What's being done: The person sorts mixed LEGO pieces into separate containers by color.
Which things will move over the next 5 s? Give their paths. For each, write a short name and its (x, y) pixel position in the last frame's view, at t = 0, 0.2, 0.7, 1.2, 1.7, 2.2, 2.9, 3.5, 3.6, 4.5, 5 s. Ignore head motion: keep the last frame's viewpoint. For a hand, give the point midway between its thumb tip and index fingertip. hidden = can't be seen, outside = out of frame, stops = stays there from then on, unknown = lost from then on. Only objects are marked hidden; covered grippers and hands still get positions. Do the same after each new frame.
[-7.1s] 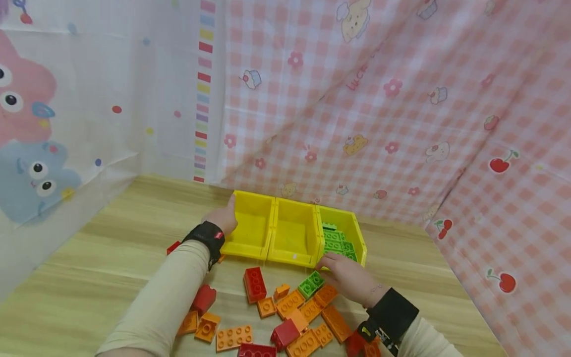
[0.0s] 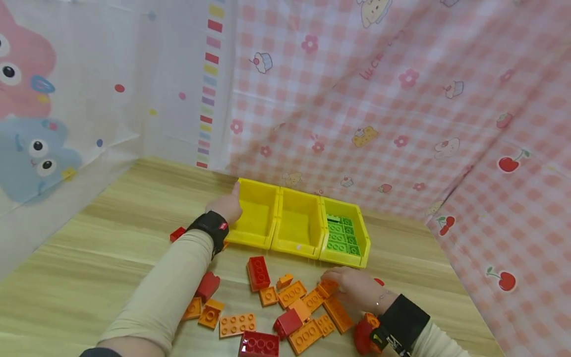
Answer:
flat orange 2x4 brick: (327, 288) (327, 288) (325, 283) (306, 246) (292, 232) (287, 235) stops
flat orange 2x4 brick: (312, 300) (312, 300) (312, 300) (312, 300) (312, 300) (312, 300) (312, 300) (312, 300) (314, 295) (316, 291) (300, 234)
right hand: (324, 281) (324, 283) (321, 280) (300, 246) (287, 232) (284, 235) (281, 234) (305, 275) (308, 286) (312, 289) (298, 235)

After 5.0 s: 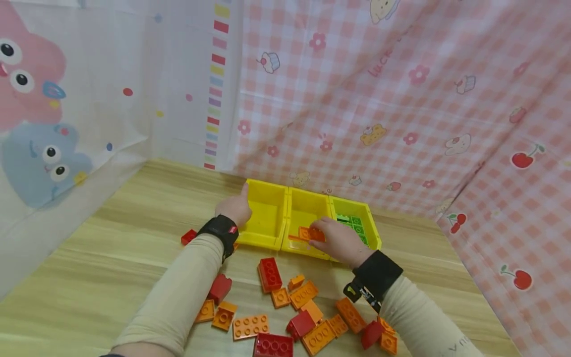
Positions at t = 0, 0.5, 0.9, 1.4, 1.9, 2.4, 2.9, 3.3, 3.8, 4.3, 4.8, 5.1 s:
flat orange 2x4 brick: (310, 234) (297, 229) stops
flat orange 2x4 brick: (351, 314) (351, 314) (351, 314) (351, 314) (351, 314) (351, 314) (350, 312) (347, 309) (340, 285) (316, 237) (302, 219) (298, 223)
right hand: (307, 235) (296, 227) (294, 228) (293, 232) (295, 234) (316, 260) (345, 303) (339, 302) (330, 279) (309, 235) (296, 218) (293, 220)

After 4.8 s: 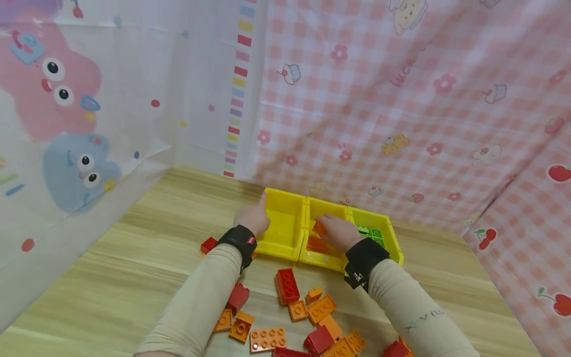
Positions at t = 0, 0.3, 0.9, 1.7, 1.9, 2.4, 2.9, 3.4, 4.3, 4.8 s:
flat orange 2x4 brick: (321, 308) (321, 308) (321, 308) (321, 308) (322, 307) (321, 307) (327, 291) (328, 243) (315, 226) (315, 226)
right hand: (313, 228) (310, 229) (307, 234) (322, 286) (324, 300) (323, 303) (328, 289) (329, 244) (317, 221) (314, 226)

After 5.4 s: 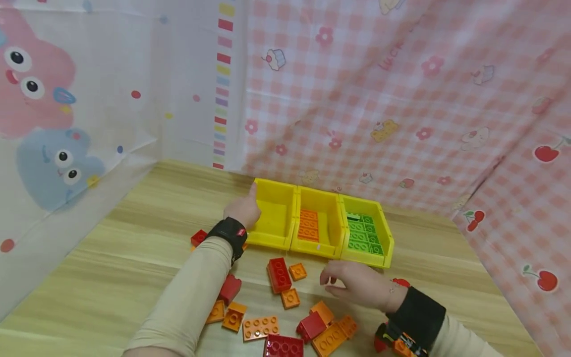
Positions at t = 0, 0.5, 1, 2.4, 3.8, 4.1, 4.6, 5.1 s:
flat orange 2x4 brick: (329, 340) (327, 344) (330, 335) (307, 233) stops
flat orange 2x4 brick: (260, 328) (260, 328) (260, 328) (260, 328) (260, 328) (258, 327) (250, 330) (291, 256)
right hand: (319, 284) (327, 342) (332, 338) (303, 237) (301, 304) (262, 324) (248, 326) (290, 253)

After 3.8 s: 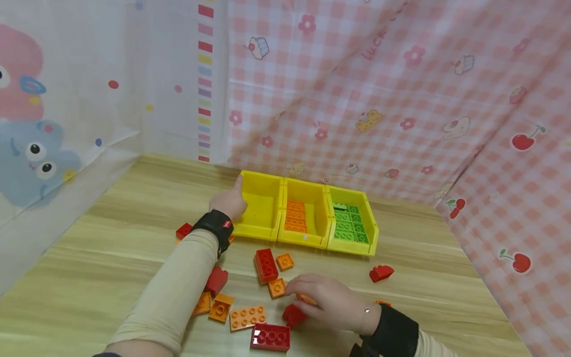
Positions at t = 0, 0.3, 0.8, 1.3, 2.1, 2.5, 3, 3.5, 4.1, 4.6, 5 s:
flat orange 2x4 brick: (248, 317) (244, 319) (236, 323) (277, 248) (296, 218) stops
red 2x4 brick: (265, 266) (265, 266) (265, 266) (265, 266) (265, 266) (265, 266) (266, 268) (280, 271) (309, 270) stops
right hand: (287, 295) (248, 316) (235, 319) (276, 245) (301, 221) (300, 222) (256, 261) (270, 266) (299, 264) (299, 263) (265, 265)

